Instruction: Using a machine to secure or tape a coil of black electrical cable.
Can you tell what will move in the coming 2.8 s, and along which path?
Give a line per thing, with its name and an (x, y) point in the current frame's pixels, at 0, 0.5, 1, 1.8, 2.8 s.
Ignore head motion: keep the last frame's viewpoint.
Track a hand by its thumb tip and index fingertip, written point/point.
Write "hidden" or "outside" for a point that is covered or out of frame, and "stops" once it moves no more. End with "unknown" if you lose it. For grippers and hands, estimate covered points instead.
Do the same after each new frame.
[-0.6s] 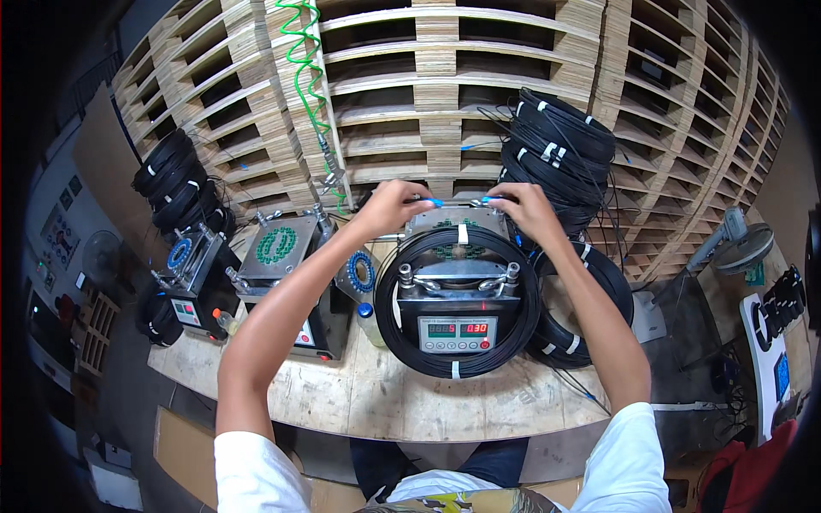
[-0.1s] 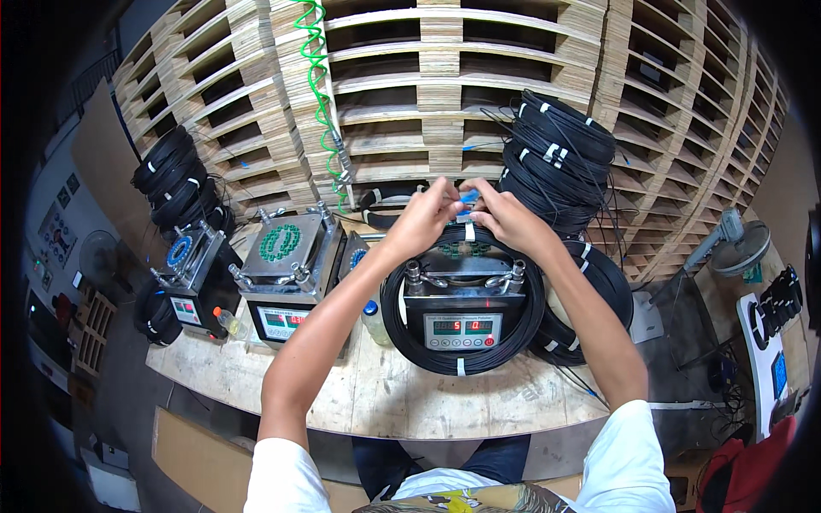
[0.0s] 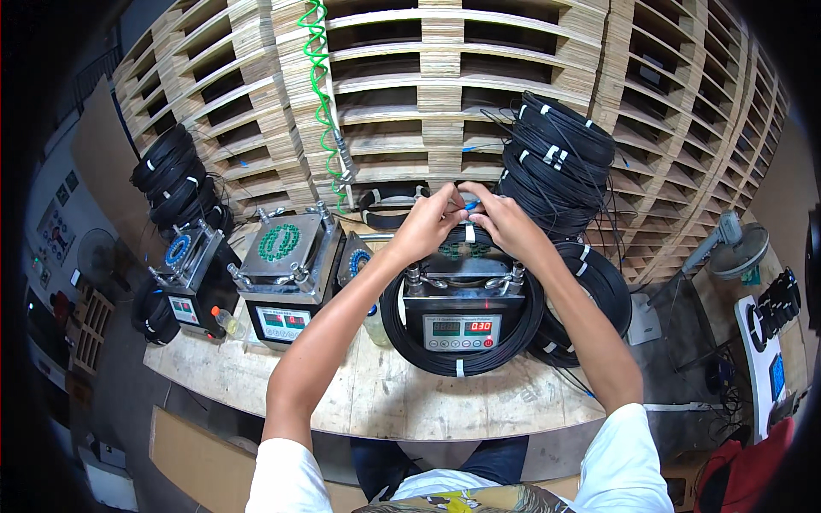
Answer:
coil of black cable with white tape and blue connectors: (462, 299) (460, 299) (460, 300) (463, 262) (442, 433)
left hand: (466, 213)/(458, 206) (458, 217)/(460, 216) (441, 234)/(458, 220) (448, 182)/(468, 151) (428, 383)/(427, 373)
right hand: (470, 217)/(463, 189) (480, 218)/(480, 207) (483, 222)/(480, 214) (504, 185)/(494, 153) (455, 381)/(457, 368)

